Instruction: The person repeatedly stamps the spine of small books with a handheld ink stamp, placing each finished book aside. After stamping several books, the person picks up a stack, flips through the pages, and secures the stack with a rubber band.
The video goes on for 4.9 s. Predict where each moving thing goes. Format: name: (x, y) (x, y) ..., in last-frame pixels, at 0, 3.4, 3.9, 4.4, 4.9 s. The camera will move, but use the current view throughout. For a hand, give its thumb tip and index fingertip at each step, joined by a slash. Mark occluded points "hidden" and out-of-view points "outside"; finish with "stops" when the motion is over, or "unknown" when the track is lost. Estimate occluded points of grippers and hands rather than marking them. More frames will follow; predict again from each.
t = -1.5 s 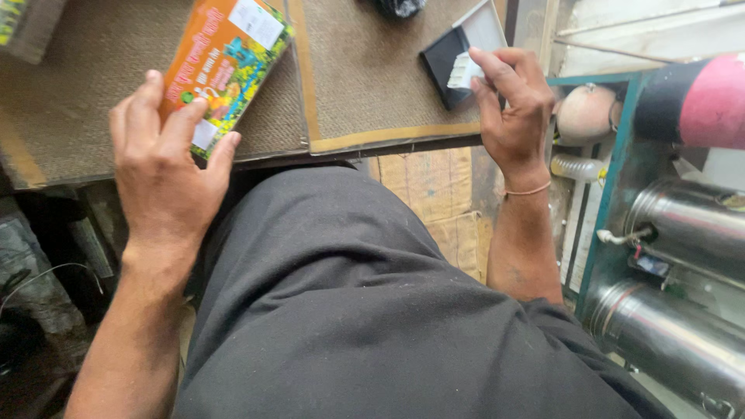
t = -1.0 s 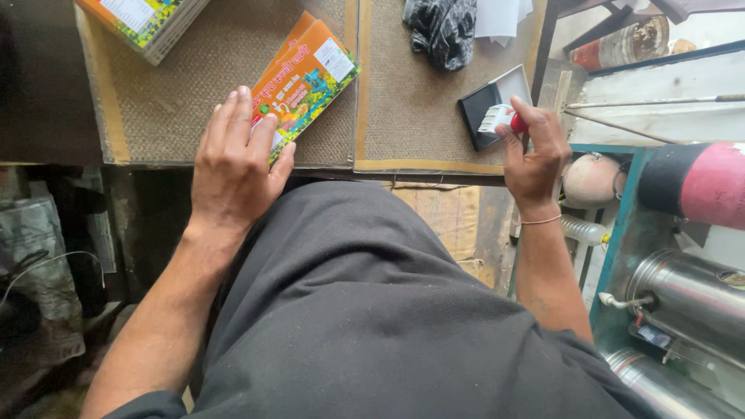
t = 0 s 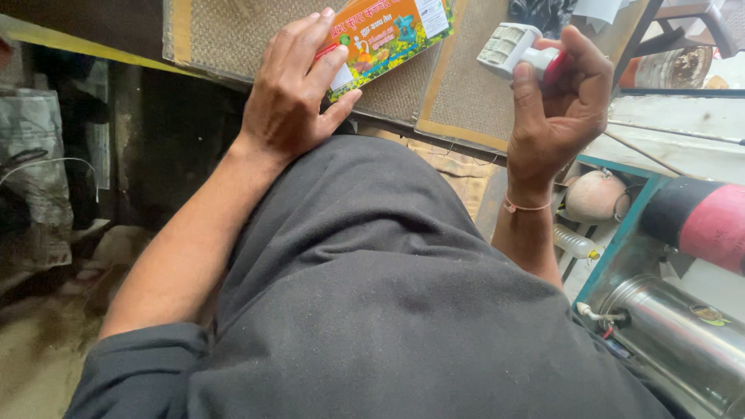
white and red hand stamp: (524, 55) (514, 125) (497, 92) (487, 94) (486, 92)
stack of orange printed booklets: (384, 35) (413, 2) (375, 25) (378, 26) (384, 26)
left hand: (349, 94)/(336, 53) (440, 29)/outside (341, 110)/(330, 61) (358, 109)/(339, 59) (359, 97)/(343, 55)
right hand: (522, 66)/(567, 38) (542, 127)/(539, 113) (524, 91)/(523, 75) (514, 92)/(511, 78) (513, 88)/(511, 74)

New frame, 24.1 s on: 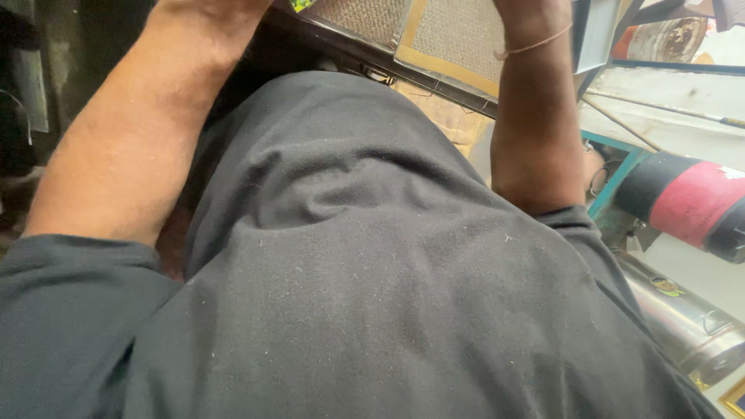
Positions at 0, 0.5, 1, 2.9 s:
white and red hand stamp: hidden (614, 62) (580, 83) (566, 56)

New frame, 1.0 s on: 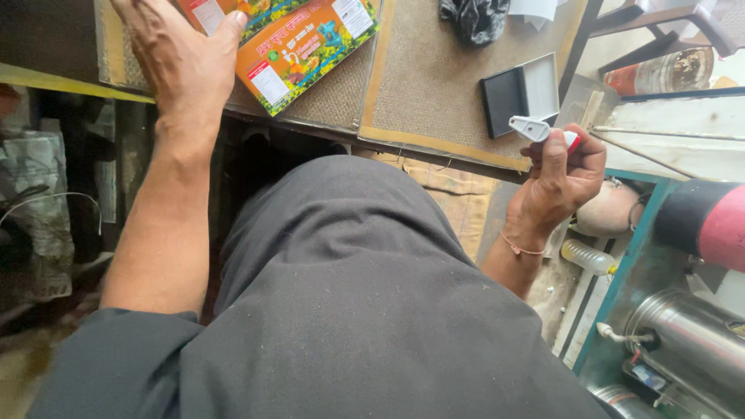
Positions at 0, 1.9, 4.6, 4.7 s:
white and red hand stamp: (542, 132) (522, 112) (549, 154) (546, 151)
left hand: (239, 16)/outside (296, 94)/(252, 50) unknown
right hand: (560, 134)/(573, 134) (520, 116)/(546, 98) (565, 158)/(579, 150) (563, 155)/(578, 148)

